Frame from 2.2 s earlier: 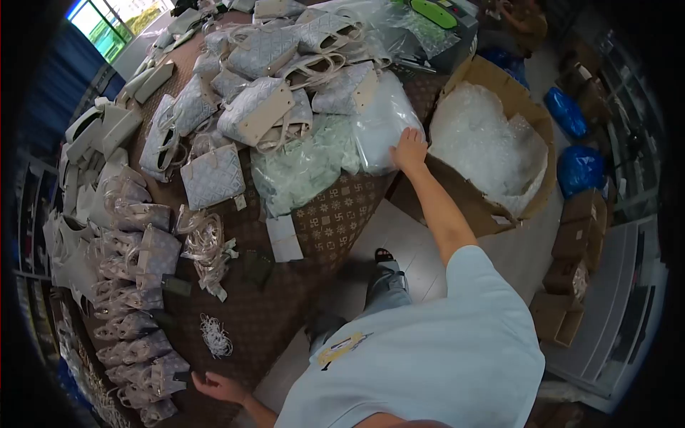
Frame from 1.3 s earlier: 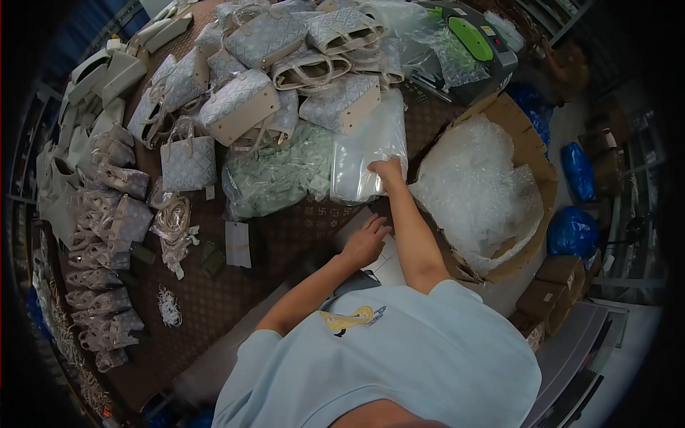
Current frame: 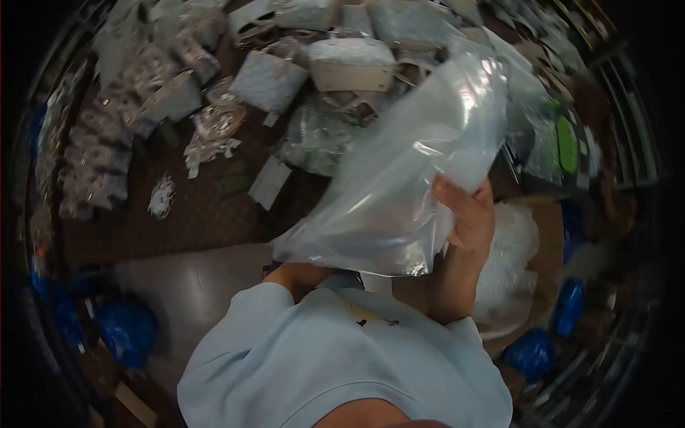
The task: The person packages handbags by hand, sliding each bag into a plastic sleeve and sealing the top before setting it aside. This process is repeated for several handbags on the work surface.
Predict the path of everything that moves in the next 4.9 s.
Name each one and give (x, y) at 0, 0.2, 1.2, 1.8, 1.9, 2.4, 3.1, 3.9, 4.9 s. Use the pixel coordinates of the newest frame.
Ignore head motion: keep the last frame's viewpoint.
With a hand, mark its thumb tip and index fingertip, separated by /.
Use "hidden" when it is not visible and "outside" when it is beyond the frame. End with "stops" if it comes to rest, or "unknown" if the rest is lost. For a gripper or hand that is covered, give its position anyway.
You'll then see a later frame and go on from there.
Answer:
stack of clear plastic sleeves: (412, 177) (372, 176) (112, 326) (63, 266) (59, 254) (77, 170) (76, 183) hidden hidden
clear plastic zip sleeve: hidden hidden hidden hidden hidden (103, 289) (103, 289) (148, 259) (177, 251)
clear plastic zip sleeve: hidden hidden hidden hidden hidden hidden hidden (148, 259) (176, 251)
left hand: (389, 237)/(391, 227) (362, 216)/(361, 206) (186, 341)/(187, 338) (159, 333)/(162, 332) (167, 338)/(169, 338) (92, 294)/(99, 298) (89, 271)/(97, 269) (133, 309)/(135, 308) (134, 311)/(133, 310)
right hand: (439, 189)/(444, 165) (397, 177)/(397, 143) (110, 328)/(110, 322) (59, 269)/(60, 266) (53, 254)/(54, 250) (79, 184)/(83, 179) (77, 197)/(81, 188) (152, 263)/(153, 247) (180, 252)/(182, 251)

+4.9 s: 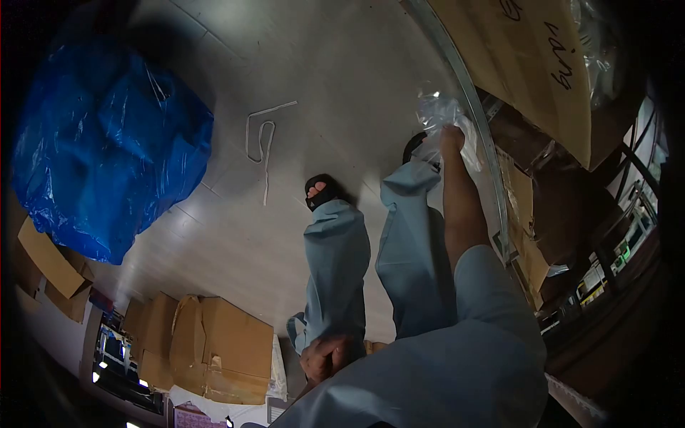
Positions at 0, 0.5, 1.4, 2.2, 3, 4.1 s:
clear plastic zip sleeve: (444, 128) (280, 353) hidden hidden hidden hidden
clear plastic zip sleeve: (444, 128) (267, 379) hidden hidden hidden hidden
left hand: (336, 341)/(338, 339) (283, 353)/(298, 332) unknown
right hand: (437, 126)/(437, 125) (328, 379)/(321, 369) unknown

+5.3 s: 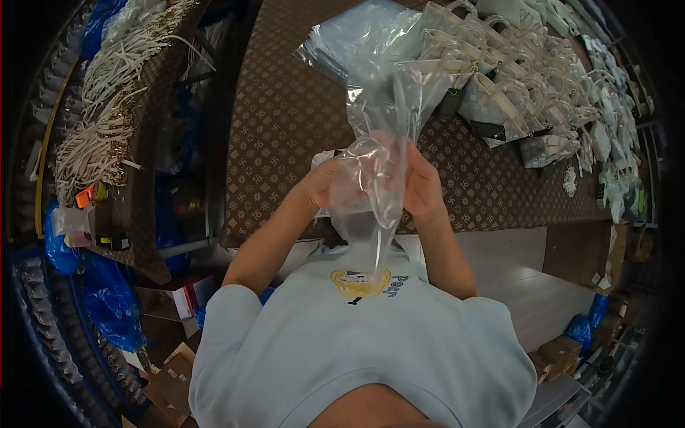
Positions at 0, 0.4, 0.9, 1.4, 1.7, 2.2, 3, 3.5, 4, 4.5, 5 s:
clear plastic zip sleeve: (377, 166) (345, 127) (375, 146) (370, 147) (367, 149) (364, 148) (372, 153) (350, 118) (339, 111) (348, 129) (352, 144)
white patterned handbag with dark tag: (348, 182) (348, 182) (348, 182) (348, 182) (348, 182) (348, 182) (348, 182) (348, 182) (348, 182) (363, 191) (361, 188)
left hand: (345, 140)/(376, 151) (321, 72)/(316, 47) (358, 150)/(354, 133) (386, 196)/(384, 185) (380, 187)/(380, 183) (375, 182)/(379, 177) (337, 173)/(334, 174) (271, 135)/(268, 123) (298, 148)/(301, 147) (313, 175)/(311, 180) (313, 202)/(307, 188)
right hand: (413, 144)/(394, 140) (404, 166)/(398, 165) (398, 178)/(394, 187) (395, 172)/(400, 191) (390, 178)/(392, 190) (386, 180)/(380, 183) (408, 169)/(412, 167) (428, 118)/(424, 111) (398, 137)/(394, 134) (404, 166)/(406, 159) (408, 179)/(404, 169)

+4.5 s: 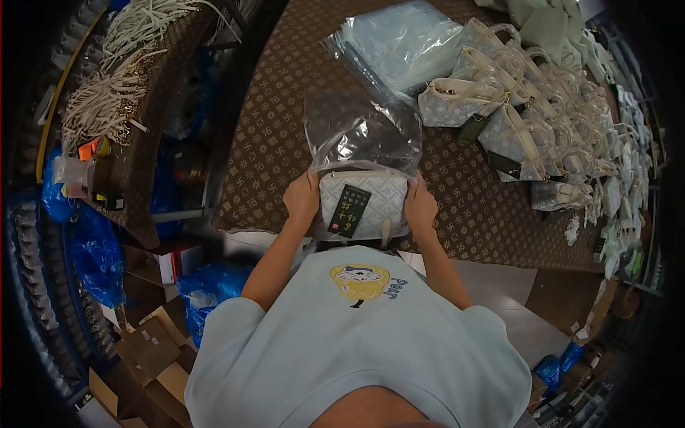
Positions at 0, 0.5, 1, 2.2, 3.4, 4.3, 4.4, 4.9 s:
clear plastic zip sleeve: (362, 134) (362, 151) (370, 157) (364, 183) (375, 185) (373, 190) (370, 191) (348, 193)
white patterned handbag with dark tag: (363, 203) (362, 201) (372, 177) (354, 189) (371, 191) (368, 198) (361, 197) (343, 198)
left hand: (316, 175)/(314, 179) (311, 202)/(308, 187) (294, 170)/(299, 154) (288, 188)/(288, 175) (349, 174)/(346, 155) (374, 172)/(370, 171) (345, 169)/(340, 169) (318, 168)/(308, 139)
right hand: (410, 184)/(415, 176) (412, 198)/(410, 187) (439, 153)/(450, 166) (436, 211)/(438, 199) (450, 181)/(455, 176) (455, 189)/(460, 186) (455, 193)/(460, 190) (438, 157)/(414, 154)

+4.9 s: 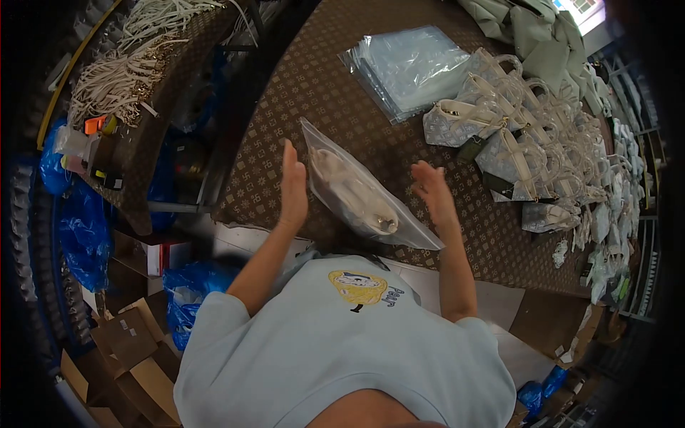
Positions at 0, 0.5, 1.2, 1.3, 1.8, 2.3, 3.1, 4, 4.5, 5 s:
clear plastic zip sleeve: (359, 190) (349, 189) (353, 201) (356, 197) (339, 156) (295, 82) (282, 79) stops
white patterned handbag with dark tag: (353, 195) (344, 195) (352, 207) (355, 203) (335, 162) (293, 95) (284, 96) stops
white patterned handbag with dark tag: (458, 124) (458, 124) (458, 124) (458, 124) (458, 124) (456, 124) (382, 175) (370, 188) (388, 186) (385, 188)
left hand: (334, 164)/(327, 137) (347, 166)/(330, 134) (296, 143)/(292, 143) (252, 120)/(249, 121) (293, 158)/(308, 130) (253, 98)/(252, 88) (352, 131)/(336, 125) (350, 178)/(339, 165) (382, 187)/(372, 147) (386, 189)/(379, 162)
right hand: (440, 170)/(417, 167) (359, 156)/(336, 146) (370, 192)/(376, 190) (380, 196)/(384, 190) (340, 148)/(336, 134) (484, 115)/(491, 85) (369, 216)/(349, 211) (401, 179)/(416, 170) (390, 142)/(394, 128) (425, 77)/(432, 72)

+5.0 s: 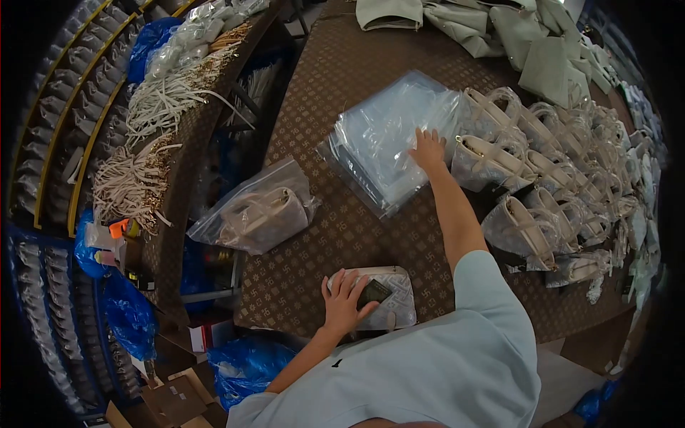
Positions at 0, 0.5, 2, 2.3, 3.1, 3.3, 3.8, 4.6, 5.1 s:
clear plastic zip sleeve: (398, 134) (439, 137) (400, 265) (384, 277) (386, 284) (376, 292) (376, 261) (369, 223) (369, 247)
left hand: (376, 302)/(365, 278) (374, 301)/(361, 272) (375, 272)/(370, 257) (390, 310)/(388, 295) (376, 292)/(377, 291) (370, 293)/(369, 292) (304, 253)/(304, 253) (322, 258)/(325, 252) (330, 290)/(327, 279)
right hand: (412, 148)/(420, 137) (473, 184)/(470, 172) (405, 295)/(401, 300) (397, 292)/(396, 298) (385, 295)/(384, 296) (381, 305)/(388, 300) (454, 257)/(463, 263) (422, 258)/(414, 256) (421, 290)/(425, 276)

